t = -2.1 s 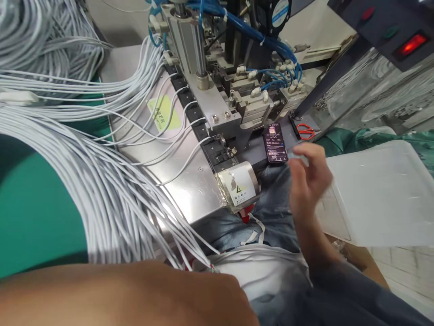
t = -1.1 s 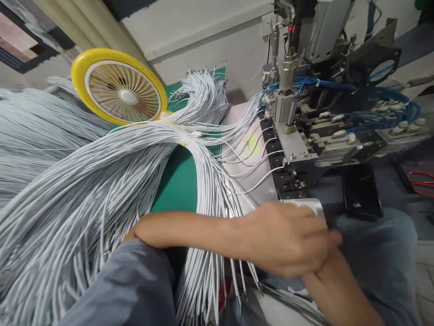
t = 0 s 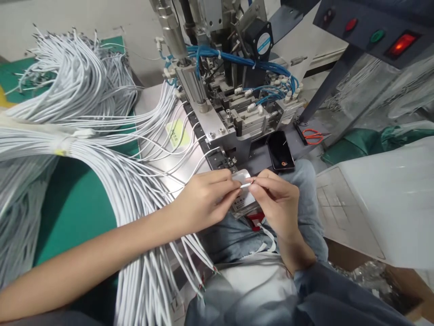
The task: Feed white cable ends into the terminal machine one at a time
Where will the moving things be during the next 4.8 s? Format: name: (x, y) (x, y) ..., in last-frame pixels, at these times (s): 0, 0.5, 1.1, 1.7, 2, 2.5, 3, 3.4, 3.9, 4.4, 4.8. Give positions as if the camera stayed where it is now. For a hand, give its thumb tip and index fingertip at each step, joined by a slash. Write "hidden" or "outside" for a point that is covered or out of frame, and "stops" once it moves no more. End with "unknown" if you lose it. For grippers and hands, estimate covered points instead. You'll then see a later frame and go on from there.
white cable: (244, 186) (245, 188) (240, 182) (230, 161) (232, 160) (232, 160) (232, 159) (232, 161) (224, 165) (212, 153) (206, 153)
left hand: (240, 190)/(240, 195) (246, 193)/(250, 198) (235, 183)/(235, 189) (219, 169)/(222, 171) (214, 171)/(228, 164) (215, 172)/(228, 165) (216, 171)/(228, 163) (215, 171)/(228, 164) (204, 178)/(205, 184) (196, 168)/(202, 171) (235, 191)/(229, 200)
right hand: (249, 185)/(241, 184) (250, 188)/(244, 190) (244, 184)/(240, 189) (239, 157)/(236, 160) (233, 157)/(235, 161) (232, 157)/(234, 161) (231, 154)/(231, 159) (229, 156)/(235, 163) (243, 152)/(246, 161) (200, 246)/(197, 256) (211, 237)/(212, 245)

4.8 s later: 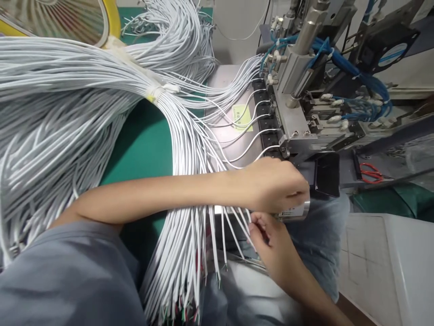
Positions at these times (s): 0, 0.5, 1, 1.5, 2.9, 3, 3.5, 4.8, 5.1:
white cable: (249, 217) (291, 199) (338, 163) (338, 163) (298, 160) stops
left hand: (303, 194)/(287, 199) (317, 183)/(307, 187) (314, 169)/(318, 177) (312, 170)/(322, 175) (280, 166)/(277, 171) (282, 165)/(281, 168) (273, 166)/(285, 164) stops
right hand: (250, 225)/(248, 233) (291, 202)/(287, 204) (333, 171)/(316, 169) (325, 169)/(311, 171) (299, 161)/(295, 164) (298, 159)/(295, 163) stops

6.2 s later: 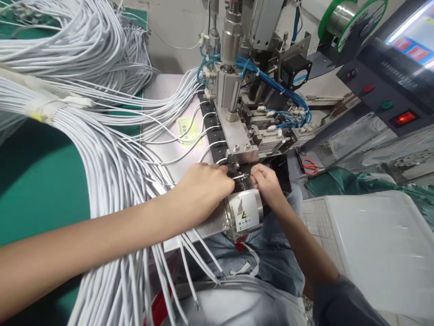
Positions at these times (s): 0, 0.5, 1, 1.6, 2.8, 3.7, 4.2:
white cable: (239, 177) (236, 178) (224, 163) (221, 161) stops
white cable: hidden hidden (210, 249) (261, 187) (251, 183) (245, 175) (244, 175)
left hand: (215, 186)/(217, 192) (217, 187)/(217, 192) (212, 175)/(215, 174) (253, 190)/(259, 190) (246, 183)/(248, 188) (224, 182)/(239, 177) (225, 183)/(238, 178)
right hand: (248, 169)/(251, 178) (253, 176)/(237, 176) (220, 249)/(218, 253) (267, 189)/(264, 187) (258, 179)/(254, 188) (249, 173)/(248, 177) (248, 173)/(247, 179)

